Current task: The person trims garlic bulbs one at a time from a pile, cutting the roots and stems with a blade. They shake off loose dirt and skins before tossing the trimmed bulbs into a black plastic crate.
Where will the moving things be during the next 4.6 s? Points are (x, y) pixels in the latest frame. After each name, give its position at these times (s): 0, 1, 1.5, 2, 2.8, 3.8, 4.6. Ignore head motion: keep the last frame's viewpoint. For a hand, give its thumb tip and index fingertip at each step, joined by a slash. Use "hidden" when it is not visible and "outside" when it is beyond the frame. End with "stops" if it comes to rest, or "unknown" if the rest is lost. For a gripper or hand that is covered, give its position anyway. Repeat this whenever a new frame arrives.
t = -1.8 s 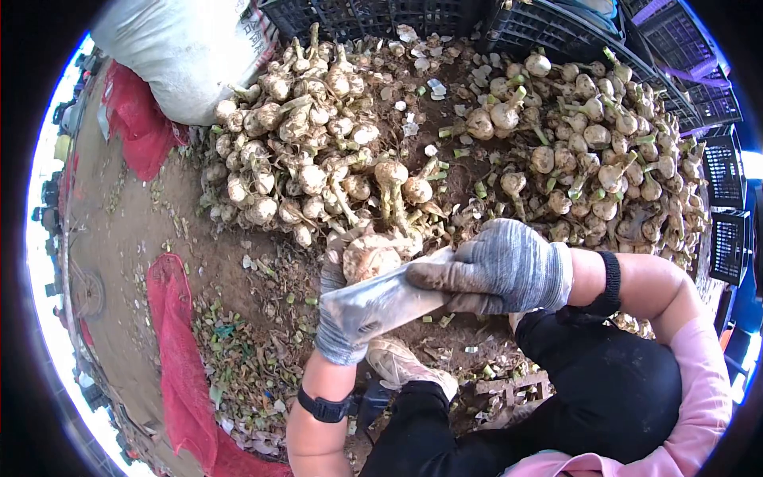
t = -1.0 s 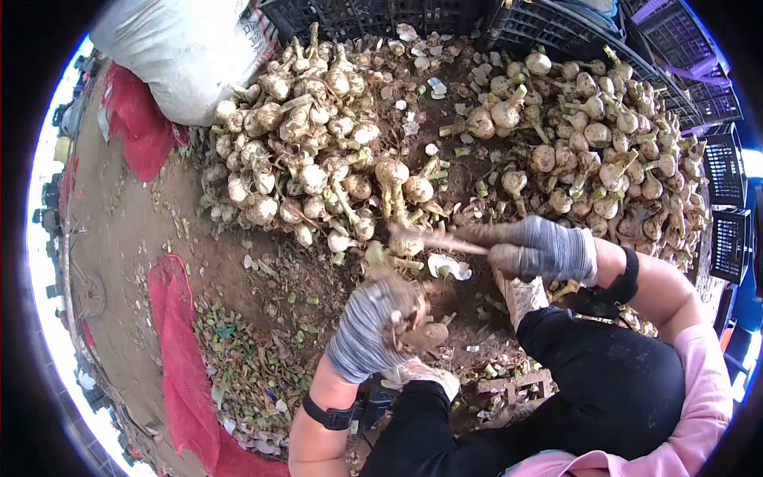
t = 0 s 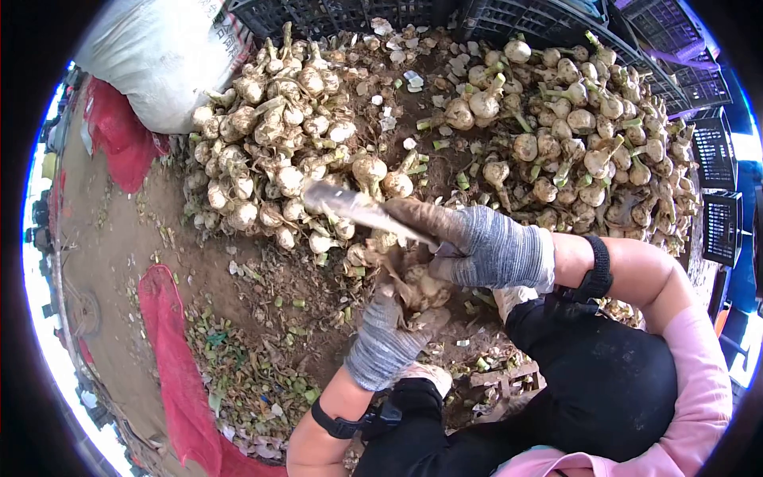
metal knife: (364, 212) (439, 199) (455, 237) (444, 217) (360, 335) (423, 237) (445, 259)
garlic bulb: (422, 286) (358, 304) hidden hidden hidden hidden hidden
large dirty garlic bulb: (382, 240) (382, 240) (409, 213) (360, 246) (373, 272) (383, 310) hidden
left hand: (391, 274)/(413, 253) (357, 317)/(357, 277) (414, 244)/(426, 216) (388, 273)/(360, 226) (417, 308)/(404, 256) (419, 334)/(401, 310) (346, 257)/(345, 255)
right hand: (431, 271)/(392, 207) (479, 228)/(460, 193) (484, 261)/(471, 234) (485, 252)/(466, 215) (443, 336)/(388, 299) (480, 258)/(447, 225) (485, 273)/(472, 260)

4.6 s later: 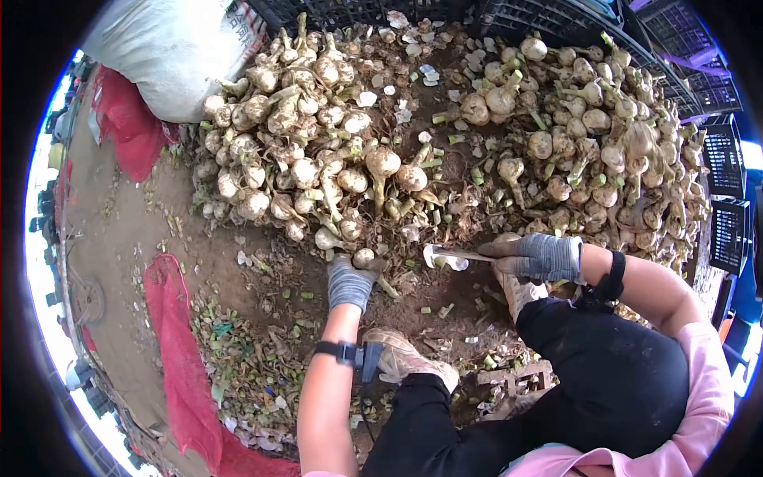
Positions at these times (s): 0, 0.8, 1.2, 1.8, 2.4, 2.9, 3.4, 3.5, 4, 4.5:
metal knife: (459, 254) (384, 325) (454, 225) (473, 241) (438, 241) (390, 305) (462, 198) (462, 210) (486, 237) (452, 252)
small garlic bulb: (364, 259) (395, 282) (397, 297) (342, 272) hidden hidden hidden hidden hidden hidden
white garlic bulb: (325, 238) (325, 238) (325, 238) (329, 241) (330, 242) (376, 267) (372, 306) (393, 295) (341, 304) hidden
left hand: (357, 250)/(356, 248) (438, 315)/(432, 279) (424, 315)/(398, 269) (357, 284)/(337, 254) (334, 243)/(320, 233) (376, 288)/(379, 258) (427, 315)/(378, 273) (433, 322)/(391, 284) (352, 291)/(349, 281) (343, 239)/(357, 207)
right hand: (499, 269)/(486, 255) (464, 329)/(415, 295) (502, 248)/(477, 217) (505, 257)/(493, 243) (483, 261)/(462, 237) (463, 313)/(419, 276) (498, 234)/(481, 200) (504, 241)/(485, 209) (512, 250)/(498, 233) (490, 268)/(472, 251)

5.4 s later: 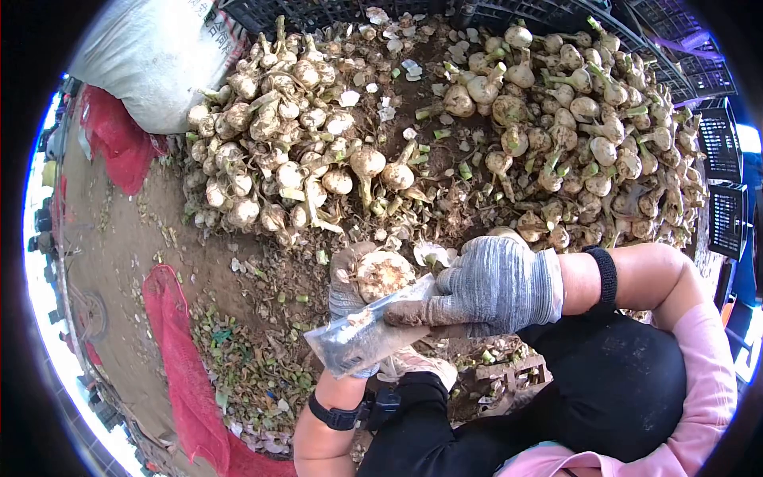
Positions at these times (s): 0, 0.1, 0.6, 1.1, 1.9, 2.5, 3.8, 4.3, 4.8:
metal knife: (367, 330) (372, 328) (434, 233) (436, 235) (437, 237) (355, 325) (444, 249) (428, 250) (361, 317)
garlic bulb: (384, 275) (383, 279) (388, 312) (434, 233) hidden hidden hidden hidden hidden
garlic bulb: hidden hidden hidden hidden (315, 235) (363, 269) (448, 200) hidden hidden
garlic bulb: hidden hidden hidden hidden hidden hidden (314, 250) (341, 241) (368, 273)
left hand: (439, 323)/(411, 263) (442, 320)/(424, 270) (432, 330)/(407, 314) (393, 267)/(376, 218) (330, 247)/(307, 220) (414, 307)/(378, 241) (404, 247)/(387, 225) (337, 238)/(322, 234) (417, 305)/(397, 258)
right hand: (447, 333)/(392, 308) (451, 327)/(397, 303) (488, 254)/(456, 227) (485, 261)/(467, 247) (482, 257)/(462, 241) (437, 323)/(381, 291) (480, 264)/(461, 251) (469, 264)/(449, 242) (437, 317)/(388, 285)

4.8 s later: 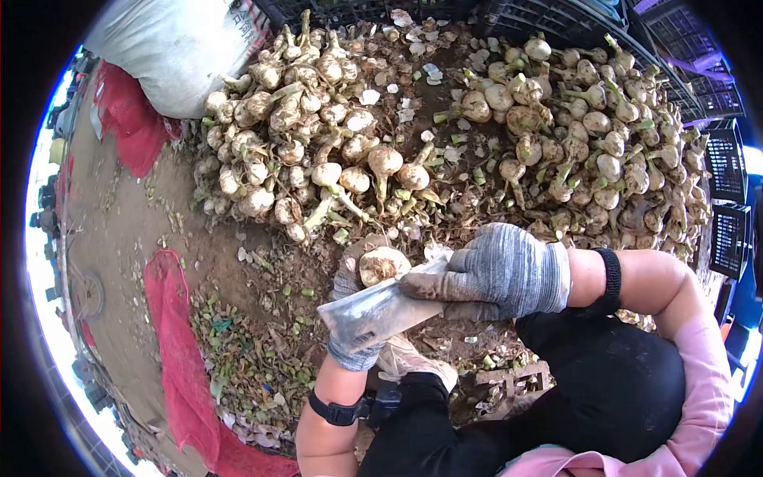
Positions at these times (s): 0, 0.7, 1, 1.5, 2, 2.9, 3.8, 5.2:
metal knife: (379, 309) (457, 202) (450, 233) (475, 236) (442, 236) (394, 317) (473, 225) (365, 295)
garlic bulb: (383, 268) (405, 301) (402, 304) (315, 285) hidden hidden hidden hidden
dirty garlic bulb: (287, 210) (287, 210) (287, 210) (287, 210) (295, 225) (397, 274) (328, 299) hidden
small garlic bulb: (296, 231) (296, 231) (296, 231) (296, 231) (296, 231) (296, 231) (296, 231) (362, 252)
left hand: (429, 303)/(413, 255) (442, 301)/(410, 272) (442, 329)/(420, 305) (301, 246)/(290, 243) (312, 231)/(287, 214) (440, 312)/(428, 269) (338, 297)/(343, 308) (417, 281)/(381, 228)
right hand: (453, 312)/(408, 278) (489, 253)/(472, 214) (499, 256)/(471, 223) (511, 249)/(497, 232) (487, 255)/(464, 229) (466, 318)/(420, 284) (502, 249)/(490, 230) (446, 302)/(392, 266)

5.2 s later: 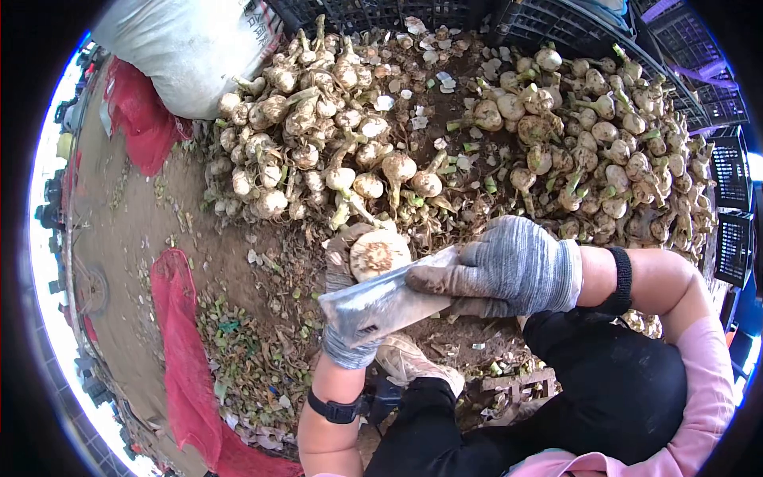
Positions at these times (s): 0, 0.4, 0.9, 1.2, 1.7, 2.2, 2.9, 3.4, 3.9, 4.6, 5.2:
metal knife: (384, 299) (402, 317) (432, 264) (485, 237) (476, 232) (425, 274) (494, 189) (504, 226) (492, 230) (420, 302) (425, 315)
small garlic bulb: (379, 256) (410, 268) (408, 311) (337, 279) hidden hidden hidden hidden hidden hidden hidden
large long-stemmed garlic bulb: (398, 167) (398, 167) (398, 167) (398, 167) (401, 168) (395, 242) (429, 286) (366, 289) hidden hidden hidden
garlic bulb: (427, 184) (427, 184) (427, 184) (427, 184) (427, 184) (427, 184) (427, 184) (427, 184) (426, 176) (415, 264) (430, 272)
left hand: (432, 287)/(398, 234) (457, 308)/(430, 255) (450, 332)/(427, 317) (346, 257)/(333, 251) (400, 185)/(390, 153) (352, 244)/(390, 227) (455, 320)/(419, 265) (362, 263)/(359, 261) (417, 210)/(439, 192) (407, 277)/(429, 245) (482, 300)/(480, 268)
right hand: (462, 306)/(412, 271) (480, 294)/(433, 270) (503, 278)/(464, 246) (519, 257)/(506, 240) (511, 253)/(495, 235) (494, 290)/(456, 248) (536, 226)/(522, 192) (532, 244)/(522, 229) (527, 254)/(515, 239) (487, 314)/(448, 271) (492, 324)/(451, 283)

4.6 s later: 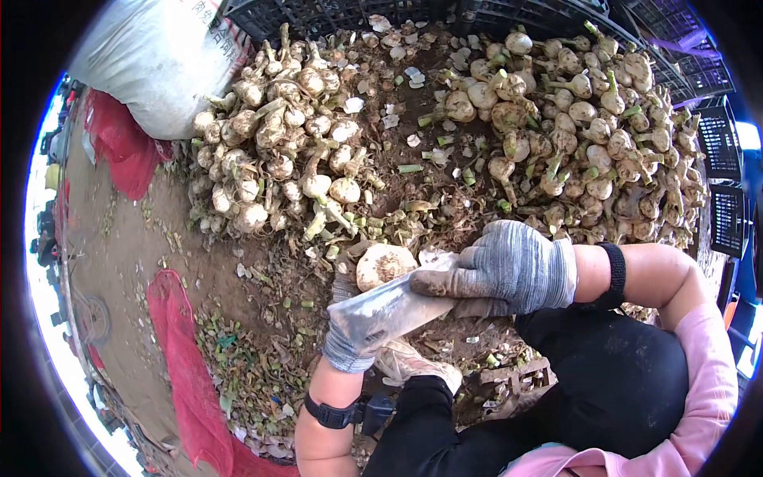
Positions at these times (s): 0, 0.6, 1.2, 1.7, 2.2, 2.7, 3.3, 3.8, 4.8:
metal knife: (391, 308) (399, 319) (459, 202) (481, 219) (522, 173) (506, 178) (469, 195) (404, 262) (390, 329)
garlic bulb: (386, 268) (400, 276) (407, 281) (330, 288) hidden hidden hidden hidden hidden
garlic bulb: hidden hidden hidden hidden hidden hidden (331, 224) (352, 270) (389, 286)
handful of garlic trimmings: hidden hidden hidden (419, 226) (459, 180) (245, 361) hidden hidden hidden
left hand: (379, 282)/(401, 247) (461, 299)/(454, 266) (410, 290)/(402, 269) (363, 273)/(352, 285) (483, 202)/(480, 171) (275, 370)/(257, 356) (330, 236)/(317, 231) (368, 286)/(366, 265) (435, 313)/(415, 276)
right hand: (463, 314)/(416, 274) (471, 323)/(423, 285) (504, 233)/(484, 199) (514, 243)/(501, 222) (536, 201)/(528, 188) (527, 208)/(516, 190) (492, 225)/(482, 207) (452, 280)/(422, 248) (460, 324)/(410, 299)

